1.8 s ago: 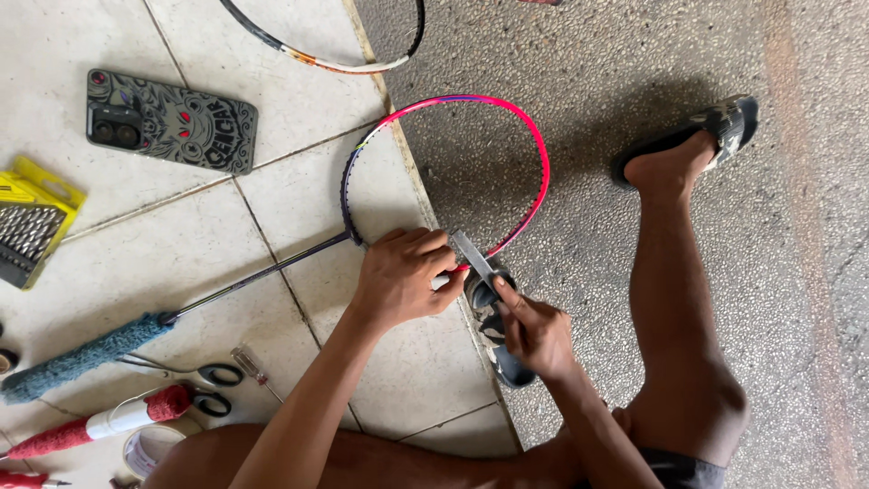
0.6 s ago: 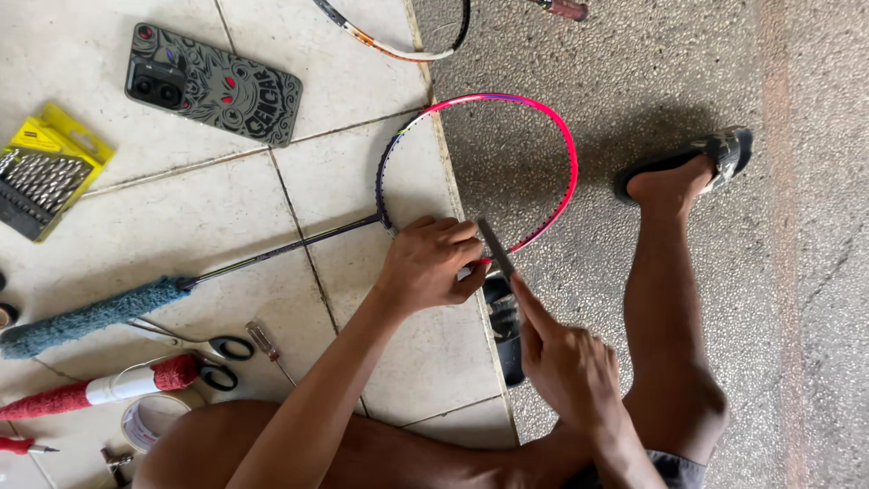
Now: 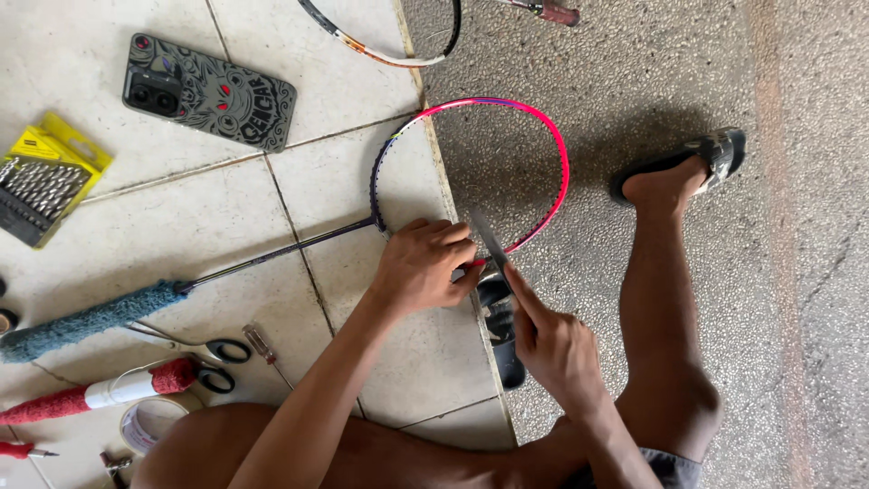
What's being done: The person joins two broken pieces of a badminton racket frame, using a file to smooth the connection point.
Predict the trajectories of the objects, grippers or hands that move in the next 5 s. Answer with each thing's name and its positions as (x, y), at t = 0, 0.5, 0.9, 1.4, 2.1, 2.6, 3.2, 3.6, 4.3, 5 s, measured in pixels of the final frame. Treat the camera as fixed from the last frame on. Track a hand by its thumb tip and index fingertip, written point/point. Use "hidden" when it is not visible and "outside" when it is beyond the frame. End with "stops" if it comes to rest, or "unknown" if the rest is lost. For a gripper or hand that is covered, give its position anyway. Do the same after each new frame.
pink and navy badminton racket with blue grip: (376, 220) (376, 221) (372, 218) (386, 210) (376, 226) (381, 221) (381, 248) (374, 315) (355, 312) (361, 309)
flat metal file with blue handle: (500, 261) (496, 263) (557, 288) (569, 279) (568, 282) (568, 283) (611, 222) (671, 237) (672, 235) (679, 232)
left hand: (482, 265)/(458, 263) (479, 260)/(458, 269) (490, 273)/(465, 257) (467, 221)/(458, 208) (507, 251)/(509, 247) (493, 243)/(502, 223) (503, 276)/(507, 272) (508, 265)/(518, 258) (505, 272)/(511, 268) (508, 265)/(511, 268)
right hand: (520, 310)/(510, 269) (515, 306)/(510, 271) (555, 320)/(562, 282) (576, 291)/(543, 290) (575, 291)/(541, 293) (574, 290)/(541, 292) (548, 242)/(574, 253) (572, 252)/(600, 272) (567, 253)/(591, 269) (575, 253)/(600, 269)

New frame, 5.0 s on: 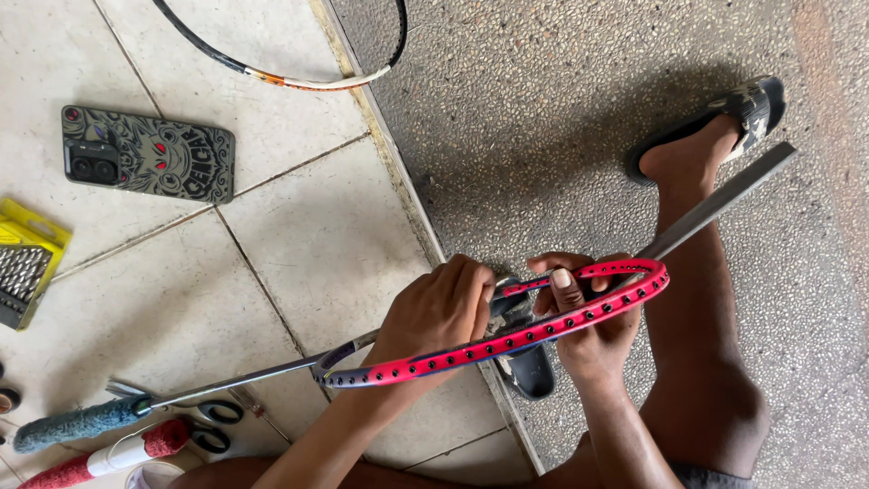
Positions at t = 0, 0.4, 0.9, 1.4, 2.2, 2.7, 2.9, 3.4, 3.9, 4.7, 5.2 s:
pink and navy badminton racket with blue grip: (319, 361) (318, 362) (298, 366) (323, 362) (333, 374) (380, 389) (384, 417) (364, 451) (353, 460) (347, 466) (346, 465)
flat metal file with blue handle: (679, 232) (683, 236) (668, 238) (682, 233) (699, 253) (711, 255) (716, 277) (711, 309) (703, 325) stops
left hand: (482, 291)/(485, 293) (494, 293)/(494, 297) (485, 309)/(490, 303) (485, 310)/(490, 304) (505, 306)/(509, 284) (526, 337)/(514, 340) (537, 331)/(542, 303) (515, 328)/(519, 299) (513, 328)/(514, 313) (509, 332)/(511, 320) (512, 338)/(511, 321)
right hand: (559, 268)/(589, 284) (562, 271)/(596, 285) (546, 278)/(564, 282) (563, 269)/(588, 288) (575, 276)/(606, 297) (597, 271)/(624, 295) (609, 293)/(637, 306) (610, 344)/(634, 341) (605, 357)/(625, 350) (606, 365)/(621, 352) (602, 365)/(624, 360)

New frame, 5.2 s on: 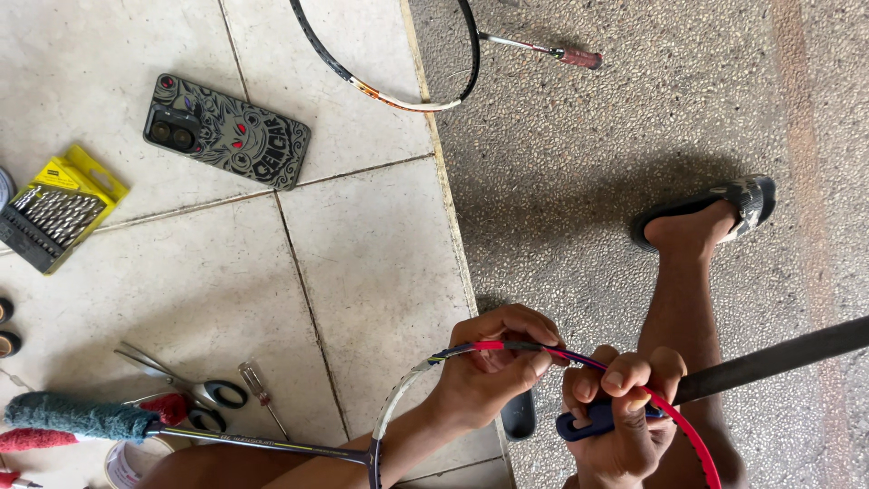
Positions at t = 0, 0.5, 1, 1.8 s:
pink and navy badminton racket with blue grip: (373, 458) (356, 459) (365, 452) (360, 460)
left hand: (552, 359)/(550, 344) (535, 352)/(532, 354) (518, 305)/(521, 332) (512, 300)/(520, 316)

